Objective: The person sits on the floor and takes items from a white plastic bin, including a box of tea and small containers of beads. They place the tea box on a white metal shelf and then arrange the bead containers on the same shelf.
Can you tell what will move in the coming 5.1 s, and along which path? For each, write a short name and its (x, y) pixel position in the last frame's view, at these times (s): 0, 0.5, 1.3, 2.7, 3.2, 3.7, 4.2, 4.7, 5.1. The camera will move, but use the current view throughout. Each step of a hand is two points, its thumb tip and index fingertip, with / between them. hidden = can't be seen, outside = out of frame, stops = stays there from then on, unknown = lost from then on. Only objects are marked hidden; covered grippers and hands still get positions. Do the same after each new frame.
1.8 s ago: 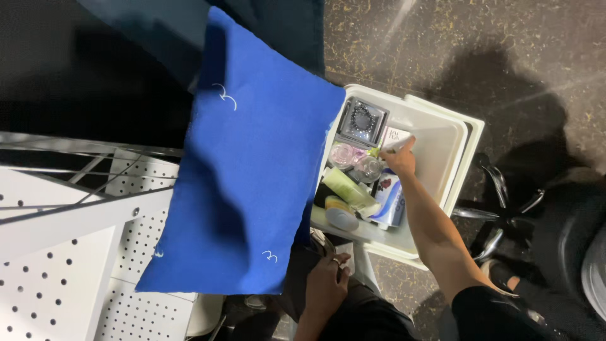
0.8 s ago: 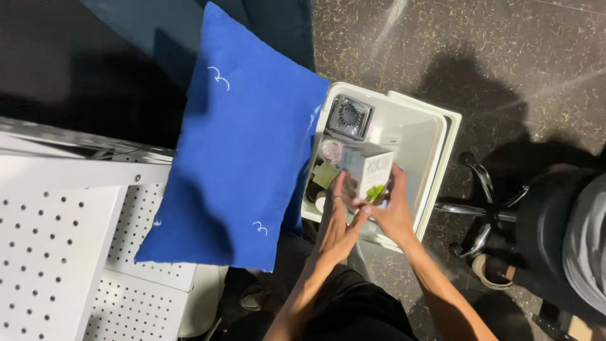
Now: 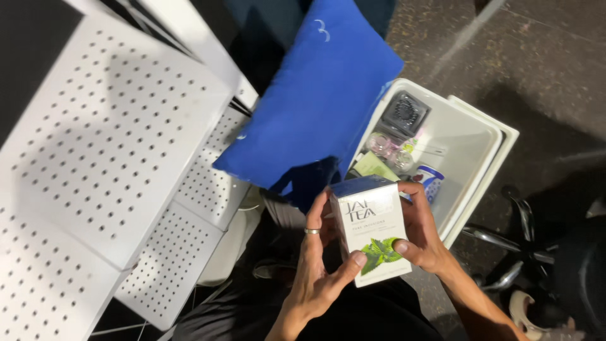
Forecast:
white JAF Tea box: (371, 230) (323, 270) (173, 141) (47, 22) (39, 12) (36, 8) stops
left hand: (362, 261)/(326, 197) (313, 296)/(291, 232) (182, 217)/(91, 195) (117, 106)/(79, 72) (128, 106)/(68, 64) (123, 92)/(71, 61) (113, 89)/(65, 58) stops
right hand: (398, 248)/(391, 199) (365, 284)/(360, 233) (205, 174)/(222, 136) (120, 67)/(98, 30) (117, 73)/(81, 22) (120, 86)/(66, 21) (113, 88)/(77, 53) (114, 86)/(86, 59) (112, 86)/(86, 57)

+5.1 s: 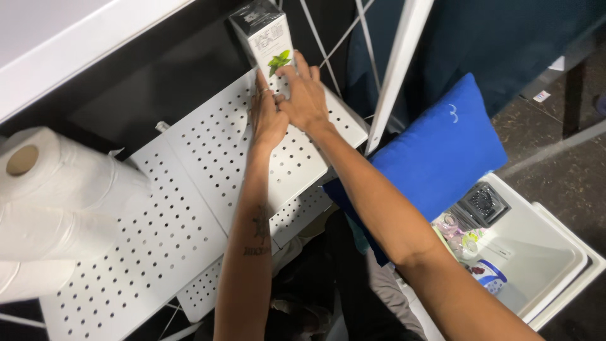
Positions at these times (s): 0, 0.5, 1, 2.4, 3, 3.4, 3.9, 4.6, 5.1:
white JAF Tea box: (264, 40) (279, 51) (279, 51) hidden hidden hidden hidden hidden hidden
stack of black bead display cases: (483, 204) (483, 204) (483, 204) (488, 204) (490, 205) (490, 206) (479, 211) (491, 208) (533, 244)
left hand: (278, 103)/(257, 73) (315, 161)/(287, 123) outside/(407, 338) (405, 340)/(409, 321) outside/(388, 320) (410, 327)/(415, 303) (489, 259)/(497, 231) (463, 244)/(485, 218) (500, 273)/(529, 256)
right hand: (282, 102)/(276, 78) (317, 182)/(308, 165) (507, 248)/(506, 241) (508, 210)/(480, 205) (499, 214)/(499, 211) (512, 222)/(486, 216) (505, 213)/(475, 216) (510, 216)/(481, 211) (547, 260)/(525, 256)

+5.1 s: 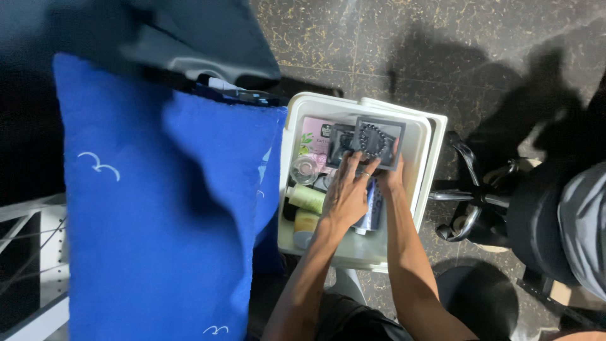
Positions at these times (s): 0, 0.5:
stack of black bead display cases: (377, 143) (364, 142)
left hand: (365, 197)/(378, 164) (342, 195)/(343, 170)
right hand: (397, 142)/(382, 141) (385, 125)/(390, 130)

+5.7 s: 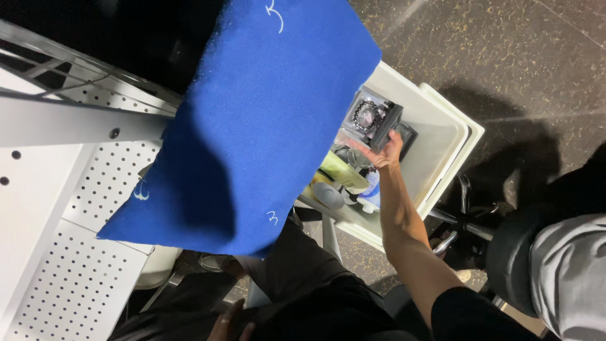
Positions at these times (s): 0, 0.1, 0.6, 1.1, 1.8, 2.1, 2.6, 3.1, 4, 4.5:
stack of black bead display cases: (371, 118) (371, 121) (353, 238) (306, 286) (264, 331) (247, 314) (253, 304) (249, 308) (301, 306) (363, 272)
black bead display case: (403, 140) (403, 140) (403, 140) (403, 140) (384, 134) (386, 127) (389, 129) (395, 139) stops
left hand: (253, 330)/(242, 305) (261, 316)/(253, 290) (333, 252)/(305, 200) (312, 280)/(281, 239) (273, 300)/(277, 260) (247, 289)/(252, 263) (248, 287)/(256, 261) (242, 288)/(243, 257) (301, 289)/(271, 249) (363, 279)/(333, 228)
right hand: (390, 132)/(373, 117) (390, 134)/(367, 120) (375, 219)/(365, 210) (314, 286)/(324, 231) (389, 154)/(382, 132) (394, 144)/(368, 121) (388, 143)/(380, 127) (386, 186)/(380, 184) (312, 286)/(319, 231) (364, 247)/(345, 201)

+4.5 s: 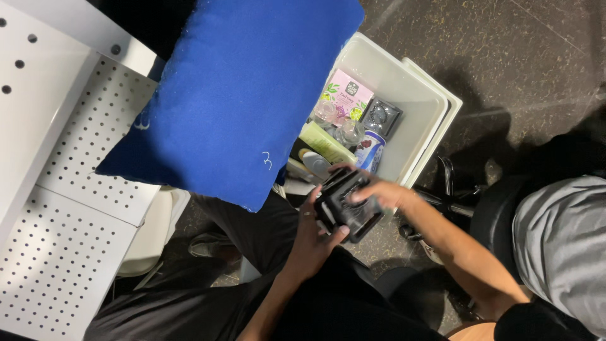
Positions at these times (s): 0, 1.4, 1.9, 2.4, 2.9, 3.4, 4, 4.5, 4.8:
pink Earl Grey tea box: (345, 99) (345, 99) (345, 99) (337, 90) (337, 89) (337, 88) (342, 76) (351, 84) (363, 141)
stack of black bead display cases: (349, 204) (382, 130) stops
left hand: (351, 232)/(321, 190) (250, 271)/(238, 247) (246, 278)/(240, 262) (248, 283)/(244, 267) (246, 287)/(243, 270) (248, 284)/(245, 268) (247, 282)/(245, 267) (284, 232)/(283, 213) (330, 197)/(312, 154)
right hand: (351, 207)/(333, 171) (379, 110)/(372, 102) (341, 105)/(352, 80) (339, 116)/(349, 74) (337, 106)/(352, 85) (342, 112)/(344, 81) (346, 100)/(352, 70) (366, 110)/(374, 74) (379, 158)/(375, 111)

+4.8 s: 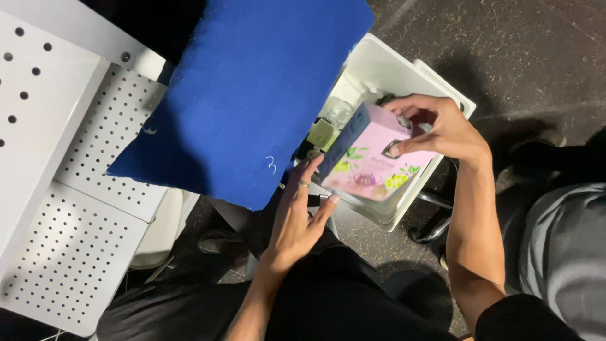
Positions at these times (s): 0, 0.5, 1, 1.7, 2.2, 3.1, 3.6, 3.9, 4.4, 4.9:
pink Earl Grey tea box: (369, 153) (329, 237) (268, 265) (242, 275) (221, 297) (166, 326) (160, 332) (161, 333) (219, 333) (237, 293)
left hand: (338, 202)/(321, 158) (305, 254)/(286, 225) (242, 286)/(233, 254) (230, 309)/(201, 281) (210, 328)/(175, 292) outside/(109, 318) outside/(102, 323) outside/(98, 323) outside outside/(226, 329)
right hand: (388, 163)/(386, 115) (390, 203)/(357, 170) (313, 247)/(306, 224) (297, 274)/(289, 229) (281, 311)/(257, 242) outside/(260, 239) outside/(241, 251) (259, 309)/(251, 247) (284, 277)/(264, 253) (284, 281)/(296, 248)

